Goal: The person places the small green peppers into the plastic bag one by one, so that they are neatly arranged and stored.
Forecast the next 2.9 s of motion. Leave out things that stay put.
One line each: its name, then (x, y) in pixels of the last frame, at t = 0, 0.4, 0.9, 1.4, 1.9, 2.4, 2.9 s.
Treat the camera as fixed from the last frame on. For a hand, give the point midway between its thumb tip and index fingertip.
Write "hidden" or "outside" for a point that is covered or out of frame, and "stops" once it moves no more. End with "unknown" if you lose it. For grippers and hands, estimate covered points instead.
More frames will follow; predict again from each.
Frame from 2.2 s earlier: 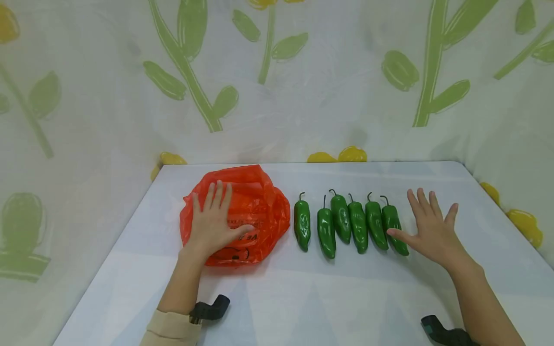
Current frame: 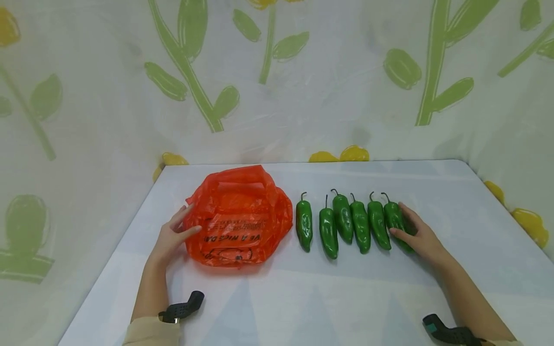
green pepper: (397, 225) (402, 216) (402, 212) (387, 203) (362, 198) (329, 195) (296, 194)
left hand: (193, 214) (196, 218) (194, 219) (195, 224) (195, 227) stops
right hand: (396, 215) (400, 214) (401, 208) (385, 202) (361, 198) (327, 195) (293, 195)

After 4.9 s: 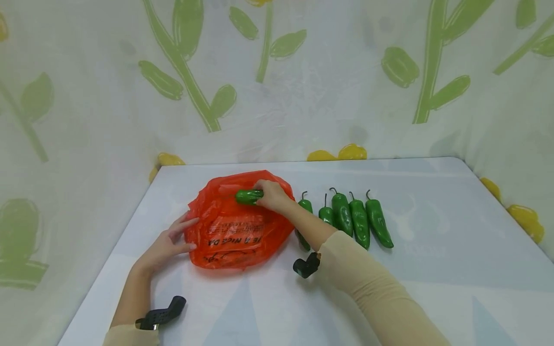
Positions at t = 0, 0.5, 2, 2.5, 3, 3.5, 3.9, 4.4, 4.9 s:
right hand: (252, 196) (250, 196) (268, 190) (291, 191) (316, 202) (337, 207) (352, 208) (367, 209) (372, 209)

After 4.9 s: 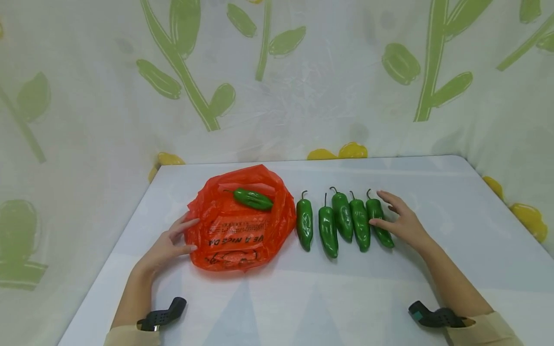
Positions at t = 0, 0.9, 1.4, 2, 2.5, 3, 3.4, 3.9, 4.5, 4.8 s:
green pepper: (378, 221) (383, 217) (383, 213) (377, 205) (360, 195) (336, 191) (313, 188) (289, 188) (258, 191) (246, 195)
right hand: (373, 208) (378, 207) (379, 204) (371, 197) (353, 189) (329, 187) (305, 184) (281, 186) (249, 190) (237, 194)

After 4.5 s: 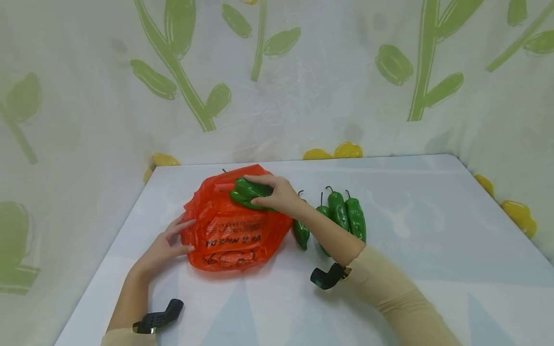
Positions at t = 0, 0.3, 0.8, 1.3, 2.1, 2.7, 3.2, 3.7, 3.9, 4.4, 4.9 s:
green pepper: (255, 190) (243, 195) (244, 204) (246, 208) stops
right hand: (246, 189) (234, 194) (234, 204) (238, 209) (237, 206) (240, 203) (250, 204) (271, 200) (285, 194) (315, 189) (338, 195)

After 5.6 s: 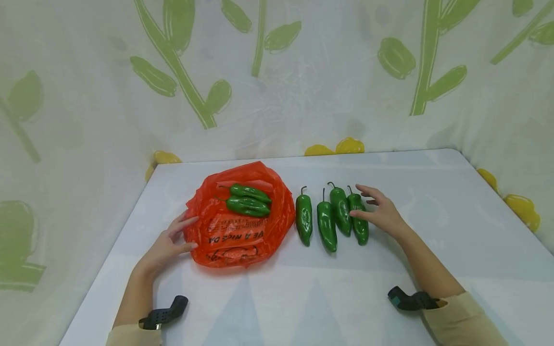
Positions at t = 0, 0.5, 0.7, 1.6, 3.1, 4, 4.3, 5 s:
green pepper: (358, 218) (360, 217) (364, 215) (367, 208) (334, 193) (298, 185) (285, 183) (247, 198)
right hand: (352, 200) (355, 202) (357, 202) (362, 198) (327, 187) (291, 180) (277, 181) (240, 197)

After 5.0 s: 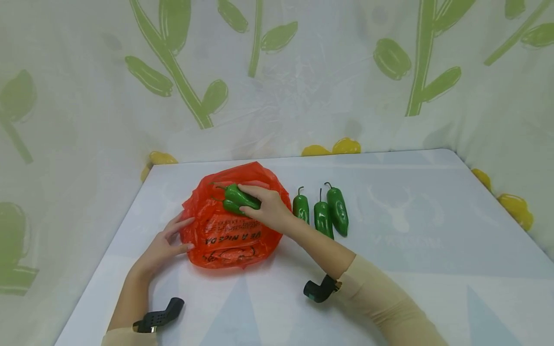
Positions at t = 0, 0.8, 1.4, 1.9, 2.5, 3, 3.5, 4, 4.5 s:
green pepper: (244, 199) (237, 218) (241, 218) stops
right hand: (237, 197) (226, 218) (230, 219) (230, 217) (235, 216) (251, 213) (267, 206) (295, 197) (318, 196)

